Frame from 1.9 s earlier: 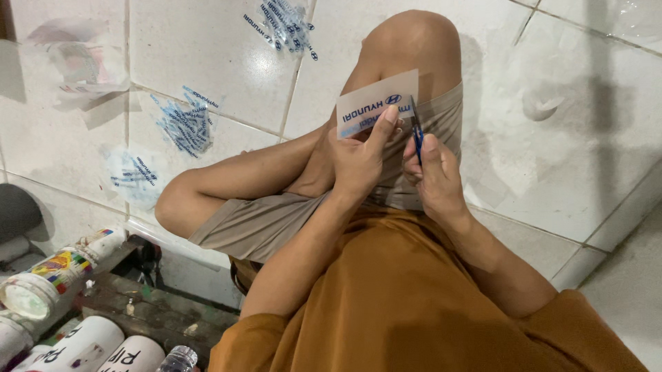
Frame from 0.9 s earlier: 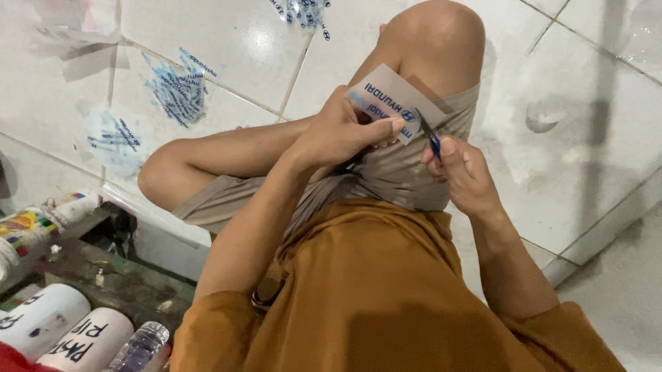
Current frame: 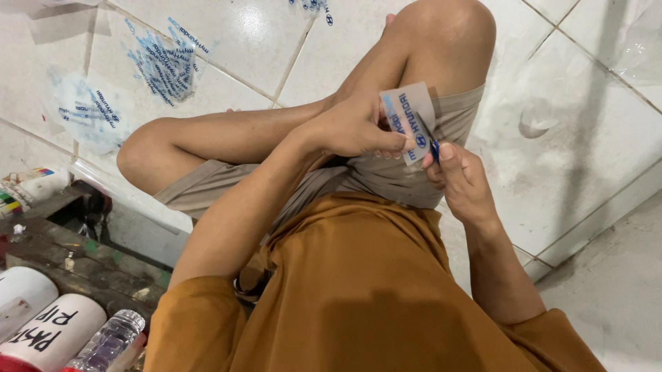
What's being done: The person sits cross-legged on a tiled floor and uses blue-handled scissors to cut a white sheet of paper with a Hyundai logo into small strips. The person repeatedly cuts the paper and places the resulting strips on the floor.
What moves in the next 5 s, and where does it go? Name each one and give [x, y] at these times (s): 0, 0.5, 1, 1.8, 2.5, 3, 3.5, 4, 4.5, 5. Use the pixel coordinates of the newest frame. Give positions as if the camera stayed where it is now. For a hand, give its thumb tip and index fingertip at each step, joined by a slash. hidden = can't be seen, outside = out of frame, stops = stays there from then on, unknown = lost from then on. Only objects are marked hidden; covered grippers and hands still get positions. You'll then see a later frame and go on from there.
blue-handled scissors: [430, 139] [471, 137] [424, 163] [376, 139] [370, 131] [368, 136] [368, 137] [367, 130] [345, 115] [288, 3]
rectangular Hyundai logo sheet: [409, 122] [461, 149] [394, 157] [317, 83] [328, 91] [330, 102] [335, 107] [342, 115] [323, 114] [284, 18]
left hand: [414, 146]/[417, 146] [456, 173]/[452, 174] [396, 172]/[395, 174] [330, 109]/[328, 119] [336, 119]/[337, 131] [336, 131]/[336, 141] [343, 139]/[341, 148] [346, 147]/[347, 147] [310, 99]/[314, 112] [272, 1]/[277, 18]
right hand: [447, 144]/[421, 163] [488, 149]/[460, 174] [406, 165]/[410, 162] [394, 139]/[371, 155] [385, 134]/[369, 158] [382, 136]/[367, 163] [383, 137]/[367, 163] [377, 128]/[367, 160] [355, 110]/[350, 146] [298, 5]/[295, 45]

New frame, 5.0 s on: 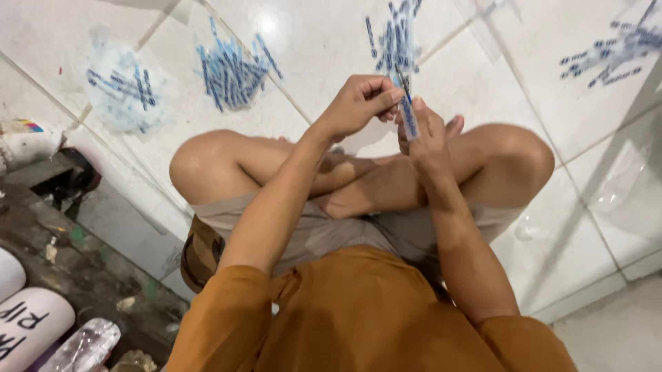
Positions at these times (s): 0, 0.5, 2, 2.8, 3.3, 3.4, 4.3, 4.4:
blue-handled scissors: [407, 93] [425, 41] [367, 94] [457, 179] [467, 181] [473, 180] [556, 259] [560, 267]
rectangular Hyundai logo sheet: [407, 109] [325, 51] hidden hidden hidden hidden hidden hidden
pointed Hyundai logo sheet: hidden hidden [101, 117] [395, 140] [446, 143] [452, 146] [576, 244] [569, 250]
left hand: [404, 93]/[399, 105] [324, 32]/[319, 46] [114, 120]/[111, 119] [409, 174]/[407, 168] [470, 176]/[465, 167] [475, 179]/[471, 169] [566, 275]/[556, 272] [555, 282]/[546, 275]
right hand: [417, 99]/[396, 124] [437, 42]/[414, 55] [375, 83]/[357, 101] [479, 184]/[428, 178] [489, 192]/[438, 192] [493, 194]/[442, 192] [572, 274]/[523, 265] [572, 283]/[528, 272]

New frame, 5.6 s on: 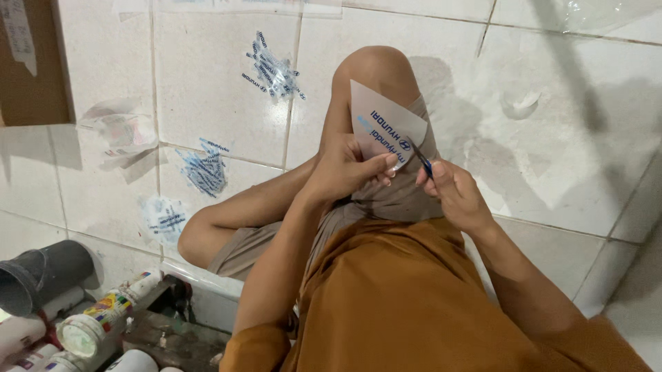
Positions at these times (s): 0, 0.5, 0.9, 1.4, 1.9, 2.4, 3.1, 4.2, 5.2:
blue-handled scissors: [423, 161] [419, 164] [416, 161] [416, 157] [412, 158] [424, 165] [469, 157] [373, 150] [376, 157]
pointed Hyundai logo sheet: [386, 129] [390, 138] [394, 147] [399, 156] [386, 167] [384, 181] [421, 191] [312, 142] [317, 140]
left hand: [394, 158]/[395, 163] [392, 172]/[393, 174] [395, 180]/[398, 179] [388, 186]/[392, 188] [387, 152]/[382, 167] [395, 165]/[384, 176] [437, 182]/[418, 181] [336, 152]/[339, 148] [327, 149]/[339, 157]
right hand: [438, 160]/[419, 187] [432, 163]/[413, 188] [431, 161]/[414, 189] [431, 156]/[415, 183] [425, 156]/[408, 180] [437, 163]/[422, 185] [486, 163]/[458, 177] [389, 144]/[361, 160] [389, 154]/[373, 174]

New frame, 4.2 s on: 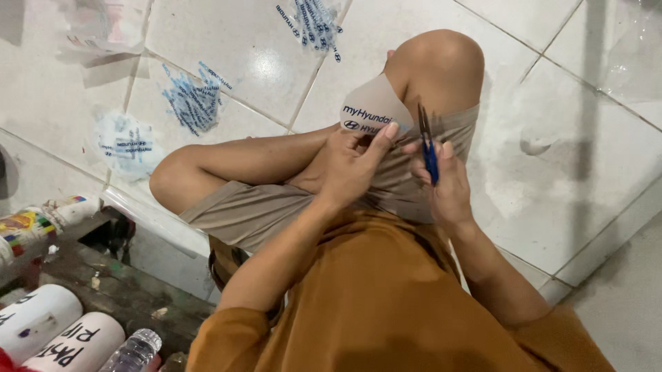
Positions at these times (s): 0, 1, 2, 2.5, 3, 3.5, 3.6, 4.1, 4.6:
blue-handled scissors: [427, 143] [423, 150] [422, 153] [433, 151] [491, 157] [498, 182] [482, 183] [544, 41] [498, 84]
pointed Hyundai logo sheet: [373, 113] [387, 113] [396, 123] [422, 141] [482, 165] [468, 166] [446, 163] [366, 152] [325, 138]
left hand: [397, 132]/[399, 130] [397, 127]/[402, 140] [407, 147]/[407, 158] [431, 169]/[430, 174] [485, 192]/[477, 197] [491, 184]/[480, 193] [474, 174]/[470, 175] [373, 141]/[379, 141] [323, 133]/[325, 132]
right hand: [450, 143]/[406, 149] [441, 152]/[410, 166] [440, 154]/[415, 173] [451, 156]/[437, 182] [504, 169]/[482, 195] [487, 189]/[474, 196] [464, 177]/[461, 185] [535, 49]/[523, 52] [503, 94]/[501, 76]

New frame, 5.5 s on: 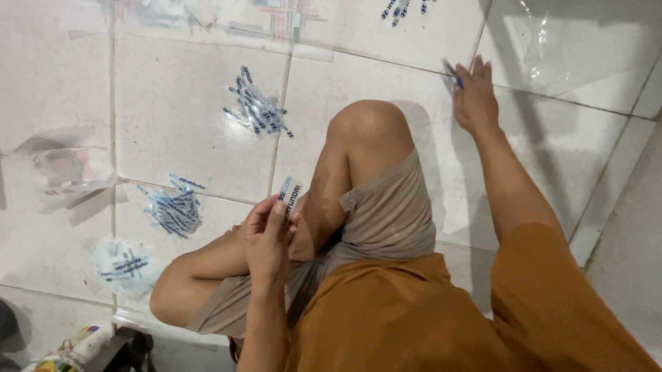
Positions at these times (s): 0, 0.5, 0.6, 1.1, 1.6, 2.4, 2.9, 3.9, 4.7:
blue-handled scissors: [454, 75] [397, 40] [403, 62] [482, 78] [491, 153] [315, 227] [296, 246] [287, 248] [284, 244]
pointed Hyundai logo sheet: [288, 200] [273, 215] [269, 221] [299, 206] [313, 207] [249, 225] [239, 227] [251, 232] [259, 245]
left hand: [278, 204]/[279, 199] [263, 221]/[263, 220] [262, 227]/[262, 225] [291, 208]/[289, 204] [309, 213]/[302, 209] [260, 241]/[260, 238] [248, 242]/[251, 239] [260, 245]/[263, 243] [268, 261]/[268, 256]
right hand: [458, 84]/[457, 66] [403, 48]/[402, 47] [406, 70]/[406, 64] [480, 88]/[482, 76] [475, 153]/[471, 148] [321, 228]/[306, 231] [304, 246]/[297, 255] [296, 253]/[297, 264] [291, 246]/[295, 261]

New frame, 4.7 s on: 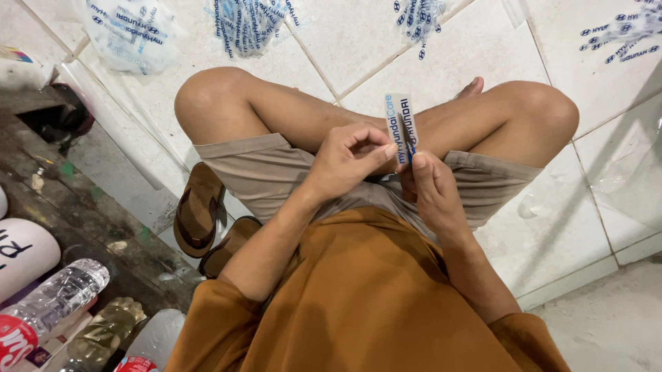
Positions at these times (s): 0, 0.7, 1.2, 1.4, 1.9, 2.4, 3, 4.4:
blue-handled scissors: [409, 148] [399, 119] [429, 14] outside outside [428, 30] [402, 40] [326, 66]
pointed Hyundai logo sheet: [401, 129] [387, 105] [419, 26] outside outside hidden hidden hidden
left hand: [397, 150]/[397, 146] [383, 96]/[378, 108] [421, 14]/[414, 27] outside outside [191, 37]/[191, 52] [139, 31]/[100, 25] [59, 48]/[73, 13]
right hand: [422, 155]/[396, 170] [410, 123]/[388, 153] [440, 12]/[421, 46] outside/[436, 2] outside [433, 22]/[415, 43] [405, 30]/[393, 52] [312, 83]/[307, 75]

